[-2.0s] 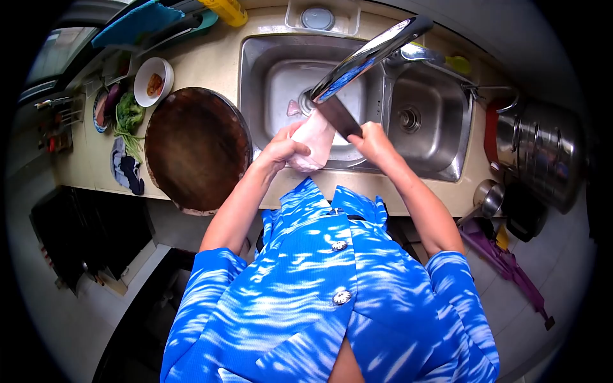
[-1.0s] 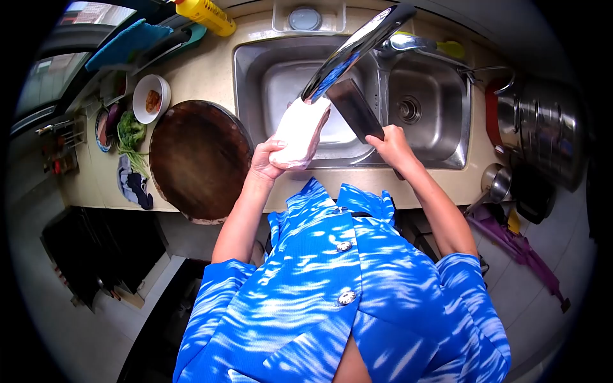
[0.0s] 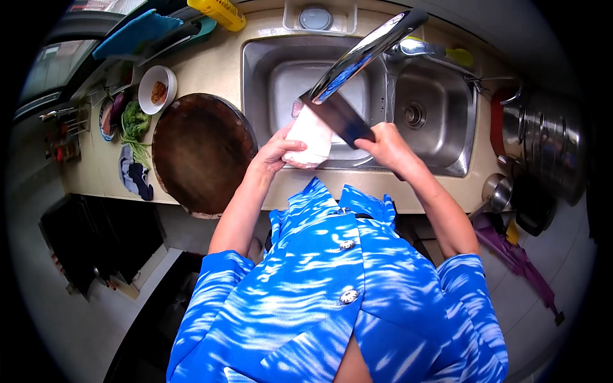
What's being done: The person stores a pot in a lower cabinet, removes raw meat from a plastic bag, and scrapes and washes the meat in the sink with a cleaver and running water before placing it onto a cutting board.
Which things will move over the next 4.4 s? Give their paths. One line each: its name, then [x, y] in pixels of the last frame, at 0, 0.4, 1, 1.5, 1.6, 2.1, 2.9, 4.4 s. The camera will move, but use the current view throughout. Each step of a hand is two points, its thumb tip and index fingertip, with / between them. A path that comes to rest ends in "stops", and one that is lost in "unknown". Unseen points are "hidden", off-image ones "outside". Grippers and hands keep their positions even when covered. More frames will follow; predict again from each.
slab of raw pork: [310, 136] [315, 137] [313, 109] [334, 125] [334, 125] [321, 123] [324, 129] [324, 129]
cleaver with wooden handle: [340, 119] [359, 107] [369, 114] [369, 106] [361, 104] [354, 112] [369, 118] [352, 106]
left hand: [305, 147]/[312, 123] [307, 149]/[315, 122] [333, 126]/[323, 105] [327, 116]/[322, 92] [321, 115]/[316, 99] [299, 118]/[299, 106] [377, 139]/[379, 110] [326, 92]/[324, 87]
right hand: [360, 144]/[367, 142] [369, 126]/[375, 125] [374, 136]/[379, 139] [376, 136]/[382, 141] [372, 130]/[377, 129] [382, 139]/[373, 124] [384, 136]/[375, 122] [376, 126]/[366, 114]

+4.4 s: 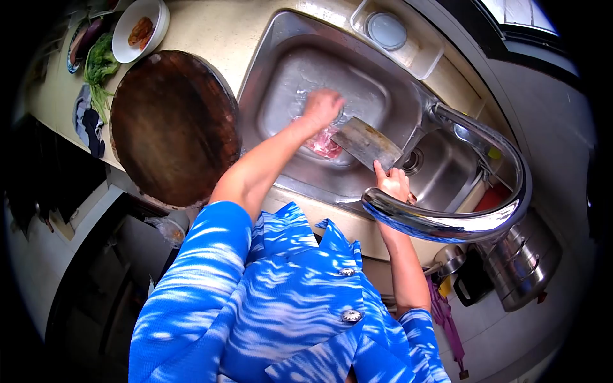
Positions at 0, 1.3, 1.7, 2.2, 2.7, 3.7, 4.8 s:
cleaver with wooden handle: [369, 146] [354, 116] [342, 108] [330, 104] [328, 103] [339, 114] [182, 119]
left hand: [342, 106]/[342, 97] [367, 123]/[367, 125] [344, 119]/[341, 111] [330, 116]/[331, 114] [330, 115]/[331, 116] [313, 155]/[316, 147] [176, 189]/[173, 167]
right hand: [383, 180]/[379, 162] [361, 159]/[365, 150] [470, 147]/[476, 140] [488, 130]/[485, 131] [438, 148]/[447, 137] [358, 139]/[349, 121] [337, 134]/[342, 124]

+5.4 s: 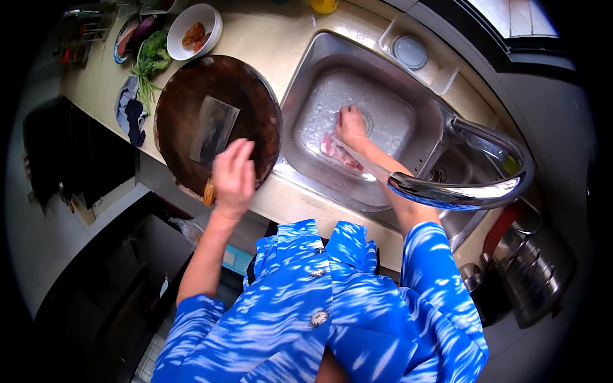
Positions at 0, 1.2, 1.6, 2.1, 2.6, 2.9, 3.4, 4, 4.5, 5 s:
slab of raw pork: [341, 153] [342, 157] [336, 133] [332, 128] [343, 152] [349, 147] [351, 134] [347, 138] [351, 138] [359, 146]
left hand: [252, 162]/[252, 143] [327, 140]/[325, 137] [325, 141]/[329, 136] [341, 122]/[348, 126] [322, 114]/[357, 119] [327, 118]/[363, 127] [321, 112]/[362, 116] [323, 114]/[370, 122] [327, 111]/[366, 117] [349, 117]/[370, 129]
right hand: [341, 123]/[340, 115] [341, 162]/[346, 151] [338, 146]/[344, 137] [335, 148]/[345, 135] [331, 124]/[329, 110] [351, 111]/[345, 116] [353, 148]/[358, 139] [337, 125]/[370, 103] [363, 124]/[364, 130] [355, 161]/[372, 141]

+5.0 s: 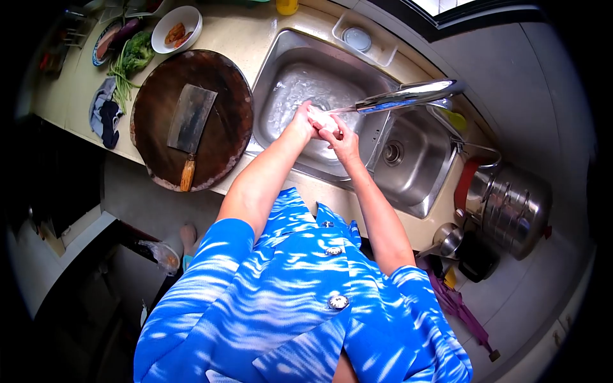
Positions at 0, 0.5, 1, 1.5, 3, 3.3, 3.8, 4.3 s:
slab of raw pork: [323, 121] [321, 117] [327, 112] [314, 109] [294, 105] [303, 106] [335, 117] [411, 151]
left hand: [311, 100]/[329, 110] [326, 100]/[326, 105] [330, 124]/[321, 108] [317, 120]/[311, 104] [308, 113]/[295, 94] [316, 117]/[304, 99] [344, 134]/[338, 106] [413, 169]/[415, 141]
right hand: [322, 131]/[333, 115] [336, 135]/[340, 121] [334, 94]/[327, 102] [308, 111]/[311, 108] [329, 88]/[323, 96] [338, 118]/[334, 114] [432, 104]/[431, 96] [453, 153]/[467, 153]

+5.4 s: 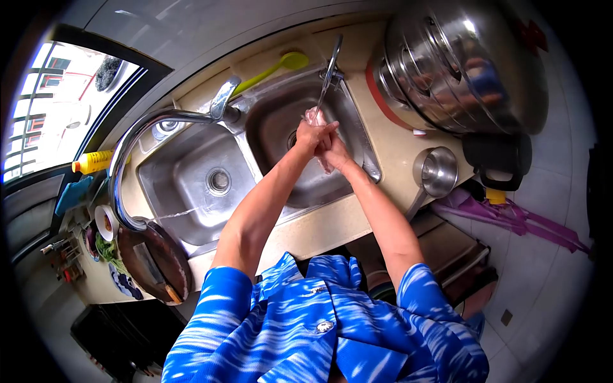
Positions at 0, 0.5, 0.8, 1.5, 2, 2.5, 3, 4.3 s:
slab of raw pork: [318, 136] [314, 140] [312, 136] [321, 131] [328, 128] [320, 124] [313, 124] [303, 130]
left hand: [335, 125]/[319, 128] [303, 114]/[314, 119] [301, 110]/[306, 116] [326, 125]/[319, 124] [336, 129]/[321, 115] [320, 121]/[314, 109] [290, 112]/[295, 107] [309, 132]/[309, 120]
right hand: [311, 149]/[320, 126] [319, 145]/[311, 137] [316, 130]/[315, 125] [323, 120]/[308, 126] [306, 149]/[303, 134] [305, 122]/[297, 119] [311, 109]/[299, 117] [311, 115]/[313, 110]

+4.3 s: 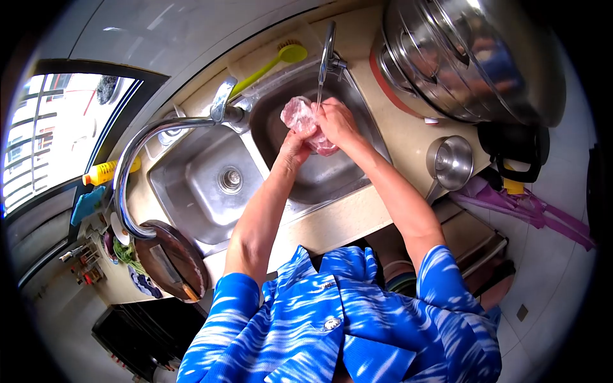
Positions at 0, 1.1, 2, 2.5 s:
slab of raw pork: [308, 125] [282, 156] [143, 254] [139, 254]
left hand: [314, 127]/[314, 114] [293, 171]/[286, 148] [138, 250]/[137, 248] [133, 250]/[133, 240]
right hand: [314, 109]/[317, 103] [337, 58]/[330, 57] [194, 278]/[191, 265] [182, 276]/[188, 266]

